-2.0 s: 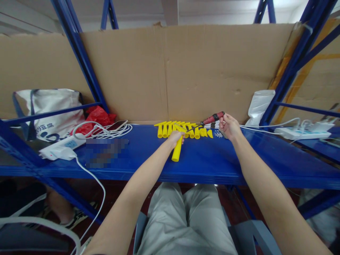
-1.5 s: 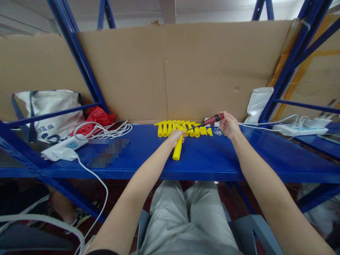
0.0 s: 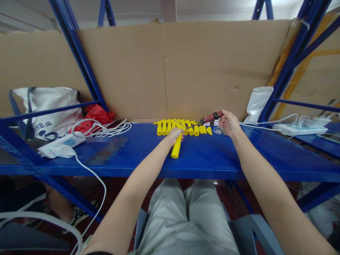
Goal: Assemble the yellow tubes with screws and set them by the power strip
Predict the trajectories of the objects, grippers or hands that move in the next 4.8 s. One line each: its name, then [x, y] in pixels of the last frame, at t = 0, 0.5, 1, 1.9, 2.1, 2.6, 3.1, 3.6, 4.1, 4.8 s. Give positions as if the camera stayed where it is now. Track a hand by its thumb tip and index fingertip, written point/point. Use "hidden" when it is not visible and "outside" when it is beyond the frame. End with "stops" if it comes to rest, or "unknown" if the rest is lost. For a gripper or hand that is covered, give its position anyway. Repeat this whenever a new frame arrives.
red and black screwdriver: [209, 118] [210, 117] [210, 117] [210, 117] [210, 118] [210, 119] [210, 119] [212, 121] [210, 124] [197, 135]
right hand: [221, 108]/[225, 114] [221, 108]/[221, 113] [221, 108]/[224, 114] [219, 109]/[222, 115] [220, 109]/[225, 115] [218, 110]/[220, 114] [220, 108]/[224, 116] [223, 107]/[229, 116] [217, 110]/[223, 117] [204, 134]/[208, 134]

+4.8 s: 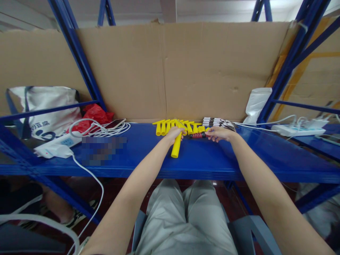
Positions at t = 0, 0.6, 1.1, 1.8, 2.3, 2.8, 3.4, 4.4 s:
left hand: [185, 130]/[185, 130] [187, 135]/[189, 126] [187, 136]/[189, 128] [186, 136]/[190, 129] [187, 135]/[192, 129] [188, 135]/[193, 129] [191, 137]/[195, 129] [191, 135]/[196, 129]
right hand: [203, 135]/[207, 134] [205, 135]/[209, 137] [222, 133]/[218, 129] [221, 135]/[213, 133] [215, 134]/[212, 134] [214, 135]/[213, 137] [199, 128]/[199, 129] [198, 130]/[198, 127]

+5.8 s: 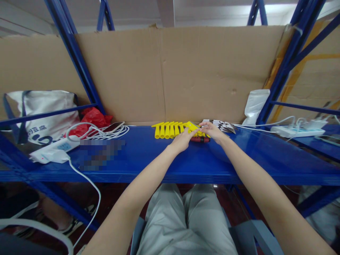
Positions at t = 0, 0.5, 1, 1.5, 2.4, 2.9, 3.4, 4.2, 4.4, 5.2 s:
yellow T-shaped plastic tube: [188, 134] [180, 138] [182, 143] [182, 143] [184, 144] [184, 144] [184, 145] [184, 145] [184, 145] [180, 141]
left hand: [186, 138]/[198, 130] [185, 134]/[191, 121] [189, 136]/[189, 124] [190, 135]/[189, 124] [193, 137]/[192, 126] [193, 138]/[194, 127] [193, 139]/[194, 127] [194, 140]/[195, 127] [194, 140]/[195, 127] [187, 133]/[182, 122]
right hand: [199, 130]/[199, 126] [214, 130]/[211, 128] [217, 135]/[215, 135] [216, 135]/[213, 136] [200, 126]/[200, 128] [196, 127]/[198, 128] [196, 127]/[197, 129] [195, 127]/[198, 125] [195, 127]/[197, 126] [199, 142]/[204, 141]

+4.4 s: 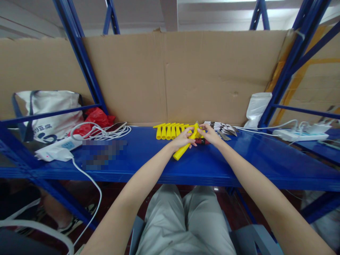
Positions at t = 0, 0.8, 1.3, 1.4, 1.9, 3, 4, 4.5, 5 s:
red and black screwdriver: [198, 141] [197, 140] [197, 141] [197, 140] [210, 127] [212, 123] stops
left hand: [195, 141]/[197, 128] [189, 134]/[184, 123] [188, 135]/[184, 125] [187, 134]/[183, 124] [186, 134]/[182, 124] [190, 138]/[186, 127] stops
right hand: [196, 129]/[198, 127] [200, 144]/[205, 143] [202, 144]/[208, 144] [202, 142]/[207, 142] [218, 115]/[220, 122] [225, 111]/[227, 119] stops

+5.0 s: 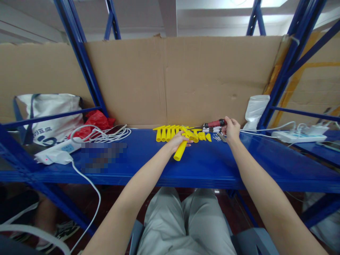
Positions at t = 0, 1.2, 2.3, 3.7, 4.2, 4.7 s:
right hand: [225, 114]/[227, 122] [223, 113]/[223, 117] [223, 113]/[221, 117] [222, 114]/[221, 118] [221, 115]/[223, 120] [221, 114]/[220, 119]

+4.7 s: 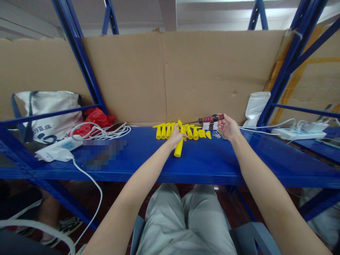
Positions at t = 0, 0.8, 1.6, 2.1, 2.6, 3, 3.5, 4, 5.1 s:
red and black screwdriver: [208, 119] [207, 119] [207, 119] [207, 120] [208, 121] [208, 119] [209, 120] [211, 128] [202, 140]
right hand: [221, 111]/[220, 116] [222, 110]/[219, 115] [221, 111]/[222, 117] [222, 110]/[223, 119] [221, 111]/[219, 117] [220, 111]/[221, 119] [219, 112]/[225, 120] [220, 116]/[226, 121] [210, 136]/[212, 140]

